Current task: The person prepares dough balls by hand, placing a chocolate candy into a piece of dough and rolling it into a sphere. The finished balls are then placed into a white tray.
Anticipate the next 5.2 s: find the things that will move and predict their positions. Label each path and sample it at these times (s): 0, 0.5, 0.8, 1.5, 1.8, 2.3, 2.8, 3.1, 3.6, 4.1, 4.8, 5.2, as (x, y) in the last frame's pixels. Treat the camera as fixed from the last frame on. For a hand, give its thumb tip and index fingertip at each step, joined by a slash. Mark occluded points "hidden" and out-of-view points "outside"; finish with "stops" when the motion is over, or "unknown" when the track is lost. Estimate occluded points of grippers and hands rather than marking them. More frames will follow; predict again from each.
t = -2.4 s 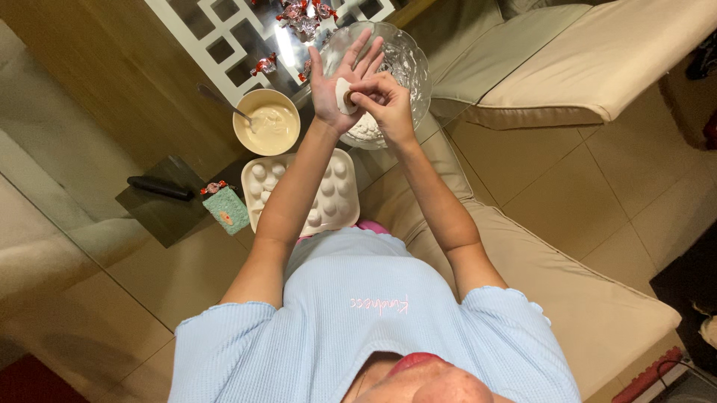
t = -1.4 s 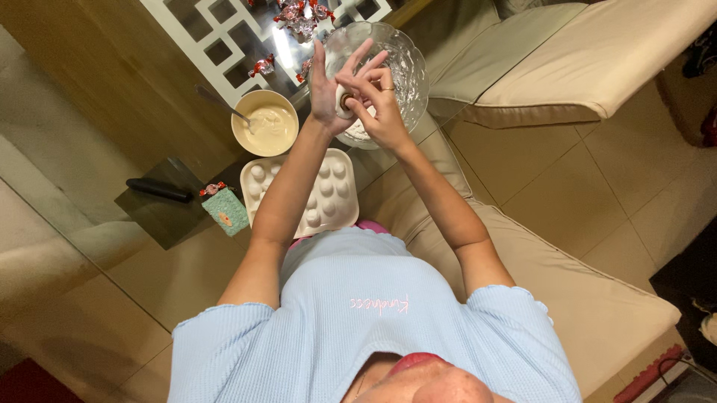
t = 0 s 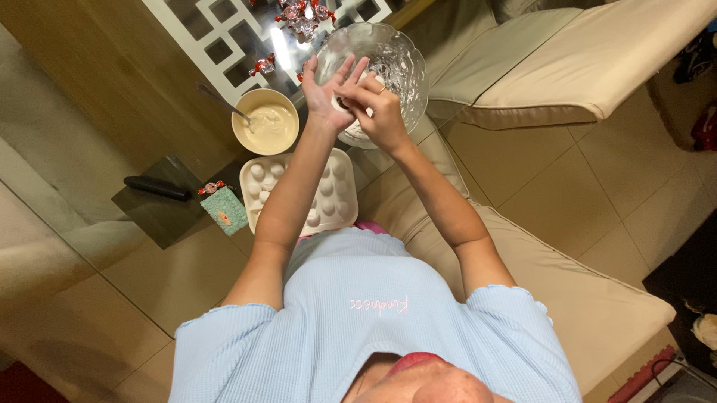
white dough ball: (337, 102) (353, 88) (359, 78) (358, 85) (350, 81) (352, 82) (356, 86) (355, 83) (352, 83) (337, 77) (324, 75) (328, 78)
left hand: (314, 57)/(354, 56) (316, 55)/(339, 49) (354, 91)/(349, 64) (358, 100)/(352, 68) (349, 89)/(347, 71) (347, 88)/(347, 68) (348, 91)/(353, 75) (356, 96)/(350, 67) (340, 80)/(357, 57) (326, 70)/(342, 59) (332, 71)/(332, 56) (333, 75)/(347, 78)
right hand: (347, 101)/(337, 88) (356, 84)/(354, 75) (369, 73)/(362, 65) (357, 89)/(358, 68) (361, 80)/(356, 66) (357, 96)/(358, 66) (363, 94)/(363, 73) (362, 96)/(361, 74) (362, 81)/(356, 74) (361, 81)/(349, 62) (406, 83)/(399, 71) (397, 90)/(395, 76)

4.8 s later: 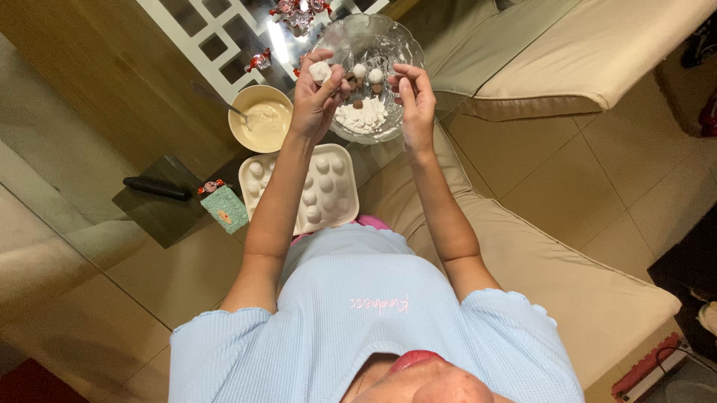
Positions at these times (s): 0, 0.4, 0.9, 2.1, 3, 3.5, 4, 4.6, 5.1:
white dough ball: (320, 73) (324, 76) (332, 72) hidden (333, 78) (350, 81) (345, 81) (341, 78) (355, 81)
left hand: (328, 69)/(328, 53) (330, 72)/(344, 75) (313, 58)/(333, 59) (310, 51)/(324, 63) (324, 71)/(329, 62) (342, 80)/(346, 67) (343, 80)/(347, 71) (334, 76)/(341, 67) (349, 84)/(353, 72)
right hand: (404, 79)/(396, 67) (395, 87)/(393, 72) (389, 91)/(388, 78) (401, 89)/(402, 77) (378, 112)/(379, 108) (359, 84)/(360, 79) (382, 76)/(385, 73) (388, 110)/(388, 105) (364, 82)/(363, 77)

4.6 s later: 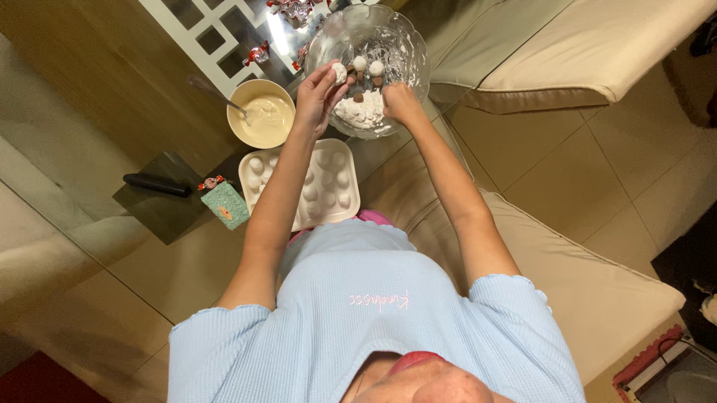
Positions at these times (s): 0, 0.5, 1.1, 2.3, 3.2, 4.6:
white dough ball: (338, 73) (353, 76) (351, 76) hidden hidden (355, 93)
left hand: (332, 71)/(338, 61) (347, 79)/(351, 67) (349, 79)/(351, 68) (322, 62)/(370, 47) (336, 59)/(386, 56) (311, 38)/(373, 24)
right hand: (388, 105)/(388, 99) (363, 77)/(361, 72) (361, 76)/(355, 59) (327, 91)/(331, 40) (327, 83)/(334, 28) (388, 65)/outside

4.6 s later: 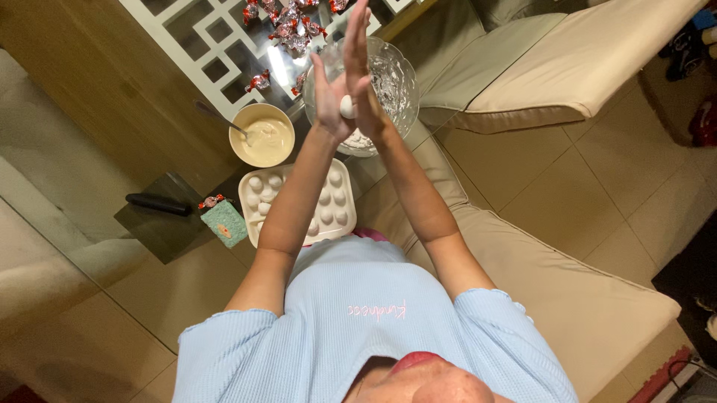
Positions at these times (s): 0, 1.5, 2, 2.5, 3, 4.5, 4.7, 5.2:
white dough ball: (348, 107) (336, 104) (345, 88) (358, 79) (357, 73) hidden hidden (344, 94)
left hand: (308, 59)/(365, 47) (294, 53)/(356, 48) (328, 80)/(348, 85) (345, 75)/(357, 74) (352, 72)/(357, 67) (340, 85)/(341, 82) (340, 88)/(340, 83) (335, 91)/(333, 77)
right hand: (377, 80)/(365, 16) (345, 117)/(333, 91) (346, 107)/(345, 72) (356, 95)/(355, 63) (359, 85)/(354, 59) (369, 108)/(362, 103) (373, 105)/(365, 99) (371, 145)/(378, 119)

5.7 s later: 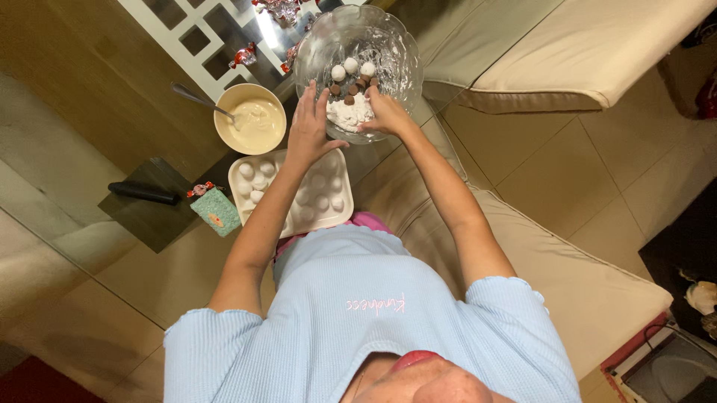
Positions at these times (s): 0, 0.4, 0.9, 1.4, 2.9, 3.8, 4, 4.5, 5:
white dough ball: hidden hidden hidden hidden hidden (346, 103) (343, 89) (331, 85) (319, 82)
left hand: (347, 147)/(324, 89) (347, 148)/(321, 90) (347, 148)/(320, 91) (348, 151)/(320, 93) (350, 151)/(329, 101) (334, 64)/(367, 70) (325, 50)/(366, 49) (295, 49)/(328, 7) (292, 42)/(325, 1)
right hand: (359, 130)/(368, 95) (366, 119)/(369, 95) (366, 127)/(374, 100) (375, 117)/(372, 108) (371, 119)/(373, 113) (352, 111)/(348, 93) (369, 67)/(365, 38) (320, 59)/(327, 4) (319, 62)/outside

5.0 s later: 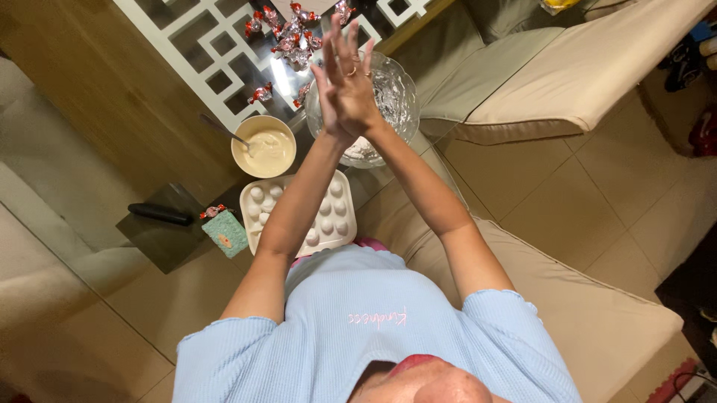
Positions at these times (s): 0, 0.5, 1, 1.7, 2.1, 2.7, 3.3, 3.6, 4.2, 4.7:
white dough ball: (330, 109) (319, 106) (328, 103) (335, 103) (334, 106) (342, 115) (346, 122) (348, 125) (341, 120) (350, 103)
brown chocolate candy: (382, 118) (382, 118) (370, 112) (343, 100) (341, 105) (347, 116) (350, 122) (351, 125) (352, 113) (353, 104)
left hand: (307, 73)/(336, 40) (272, 73)/(330, 62) (284, 64)/(345, 55) (294, 65)/(359, 54) (293, 65)/(362, 51) (297, 69)/(370, 60) (312, 83)/(366, 68) (305, 81)/(368, 73) (288, 77)/(353, 68) (341, 112)/(337, 80)
right hand: (330, 89)/(331, 37) (384, 104)/(387, 100) (382, 114)/(384, 107) (346, 111)/(351, 97) (345, 115)/(349, 96) (360, 74)/(364, 32) (341, 73)/(347, 33) (362, 62)/(361, 24) (341, 128)/(335, 105) (357, 97)/(351, 90)

